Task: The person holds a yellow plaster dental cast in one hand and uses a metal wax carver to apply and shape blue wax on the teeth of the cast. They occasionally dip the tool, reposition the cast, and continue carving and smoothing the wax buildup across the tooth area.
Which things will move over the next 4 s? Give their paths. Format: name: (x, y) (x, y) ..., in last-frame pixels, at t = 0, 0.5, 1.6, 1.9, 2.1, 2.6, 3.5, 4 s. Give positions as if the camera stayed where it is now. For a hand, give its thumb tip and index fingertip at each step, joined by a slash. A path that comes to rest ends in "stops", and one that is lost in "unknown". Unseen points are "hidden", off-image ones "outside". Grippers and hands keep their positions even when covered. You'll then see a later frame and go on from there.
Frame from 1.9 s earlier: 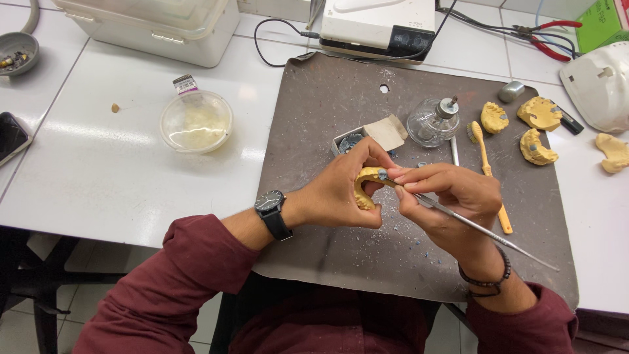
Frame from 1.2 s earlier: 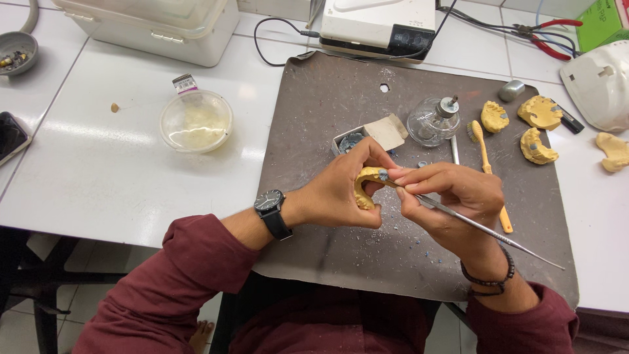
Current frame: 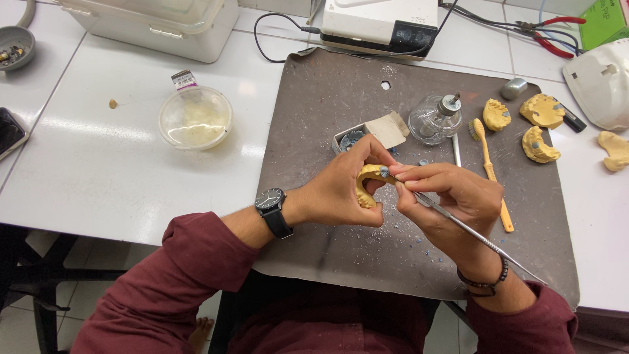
yellow plaster dental cast with blue wax: (367, 180) (367, 181) (369, 168) (370, 171) (373, 175) (375, 163) (374, 167) (374, 168)
thin metal wax carver: (466, 229) (476, 224) (441, 243) (452, 248) (513, 224) (475, 205) (464, 214) (464, 214)
left hand: (382, 212)/(388, 167) (380, 212)/(387, 167) (382, 196)/(385, 154) (383, 202)/(388, 157) (383, 211)/(393, 168) (393, 186)/(400, 164) (388, 190)/(386, 170) (391, 190)/(387, 171)
right hand: (397, 187)/(408, 184) (398, 190)/(408, 188) (416, 183)/(395, 168) (424, 181)/(401, 169) (454, 174)/(427, 166) (409, 175)/(412, 165) (399, 180)/(406, 175) (398, 181)/(405, 177)

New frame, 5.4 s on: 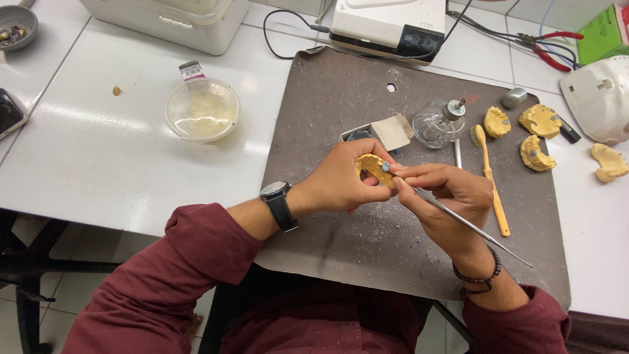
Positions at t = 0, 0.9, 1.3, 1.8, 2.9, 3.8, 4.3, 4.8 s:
yellow plaster dental cast with blue wax: (375, 168) (376, 168) (375, 168) (375, 167) (374, 167) (377, 163) (389, 155) (381, 171)
thin metal wax carver: (461, 219) (460, 219) (459, 221) (457, 220) (454, 221) (491, 210) (484, 206) (460, 219)
left hand: (392, 191)/(390, 172) (392, 190)/(388, 171) (392, 190)/(389, 171) (391, 190)/(389, 169) (394, 189)/(389, 169) (398, 176)/(395, 156) (390, 183)/(403, 120) (393, 193)/(387, 148)
right hand: (398, 181)/(406, 179) (398, 182)/(405, 178) (397, 182)/(405, 178) (397, 182)/(404, 179) (397, 184)/(404, 181) (440, 161)/(451, 159) (431, 161)/(439, 155) (396, 191)/(402, 184)

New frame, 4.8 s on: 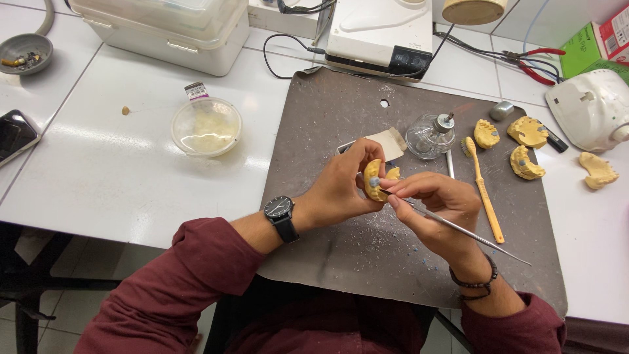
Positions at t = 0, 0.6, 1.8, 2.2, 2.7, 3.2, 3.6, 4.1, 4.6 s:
thin metal wax carver: (455, 227) (453, 230) (454, 232) (453, 232) (449, 235) (453, 244) (449, 229) stops
left hand: (389, 203)/(382, 160) (398, 216)/(404, 169) (397, 212)/(404, 167) (396, 211)/(404, 166) (396, 209)/(400, 166) (394, 204)/(396, 159) (394, 194)/(394, 149) (394, 195)/(393, 156) (393, 196)/(394, 156)

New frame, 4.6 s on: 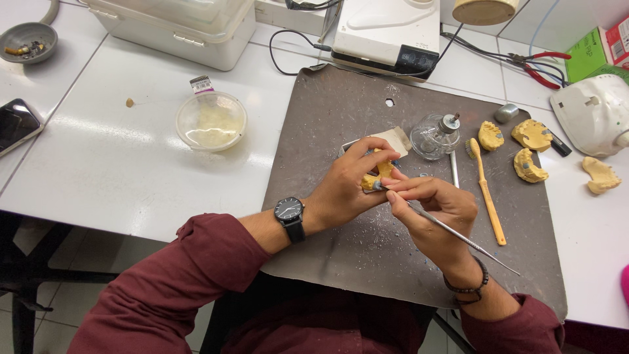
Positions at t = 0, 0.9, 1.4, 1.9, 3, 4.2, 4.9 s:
yellow plaster dental cast with blue wax: (378, 174) (378, 176) (378, 174) (377, 175) (381, 190) (371, 179) (372, 178)
thin metal wax carver: (450, 230) (452, 230) (449, 230) (451, 228) (496, 231) (472, 232) (472, 232)
yellow toothbrush: (486, 191) (486, 191) (486, 191) (486, 191) (486, 191) (486, 191) (469, 167)
left hand: (395, 196)/(398, 156) (396, 197)/(398, 157) (396, 196)/(399, 156) (394, 197)/(397, 157) (388, 216)/(386, 153) (387, 194)/(378, 150) (385, 201)/(391, 158)
right hand: (392, 193)/(396, 195) (392, 195)/(396, 196) (392, 194)/(395, 192) (390, 195)/(395, 196) (461, 192)/(424, 171) (463, 179)/(474, 166) (438, 169)/(441, 153)

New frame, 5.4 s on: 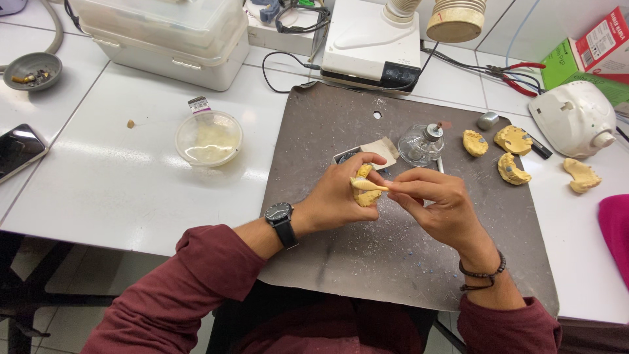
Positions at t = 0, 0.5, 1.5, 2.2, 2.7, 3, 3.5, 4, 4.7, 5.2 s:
yellow plaster dental cast with blue wax: (365, 190) (364, 193) (359, 174) (364, 189) (365, 190) (365, 192) (363, 193) (363, 194) (362, 195) (368, 192)
thin metal wax carver: (459, 232) (459, 232) (514, 191) (435, 218) (436, 232) (429, 232) (429, 232) (429, 231) (434, 228) (514, 190)
yellow toothbrush: (401, 193) (486, 183) (495, 192) stops
left hand: (378, 211)/(383, 163) (371, 218)/(381, 183) (376, 181)/(379, 163) (383, 204)/(379, 193) (382, 203)/(378, 191) (383, 203)/(380, 192) (381, 202)/(377, 194) (381, 204)/(376, 193) (382, 208)/(376, 197) (387, 206)/(381, 196)
right hand: (395, 193)/(390, 180) (465, 176)/(482, 163) (528, 172)/(535, 157) (387, 199)/(387, 186) (382, 203)/(390, 199) (380, 200)/(388, 199) (377, 201)/(384, 198) (379, 202)/(385, 198) (380, 205)/(384, 201) (470, 167)/(477, 162)

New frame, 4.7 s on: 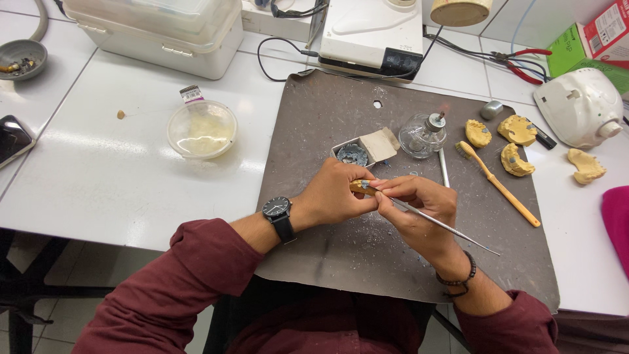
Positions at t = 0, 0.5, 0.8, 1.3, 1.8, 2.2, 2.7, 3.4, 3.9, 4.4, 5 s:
thin metal wax carver: (435, 222) (519, 183) (475, 164) (460, 171) stops
silver-handled craft knife: (444, 173) (444, 173) (444, 173) (529, 127) (440, 219) (428, 223) (423, 225) (423, 224) (422, 224) (423, 223) (430, 225)
left hand: (382, 200)/(376, 188) (387, 199)/(380, 188) (386, 197)/(382, 187) (385, 194)/(382, 182) (389, 208)/(392, 158) (386, 203)/(385, 164) (388, 201)/(382, 165) (389, 199)/(384, 163) (388, 201)/(382, 165) (389, 199)/(386, 162) (385, 215)/(383, 175)
right hand: (379, 197)/(384, 193) (472, 158)/(480, 153) (471, 169)/(486, 166) (498, 151)/(505, 137) (401, 187)/(407, 181) (385, 193)/(394, 185) (380, 191)/(386, 189) (380, 191)/(386, 187) (379, 193)/(385, 189) (380, 192)/(386, 188) (384, 194)/(392, 193)

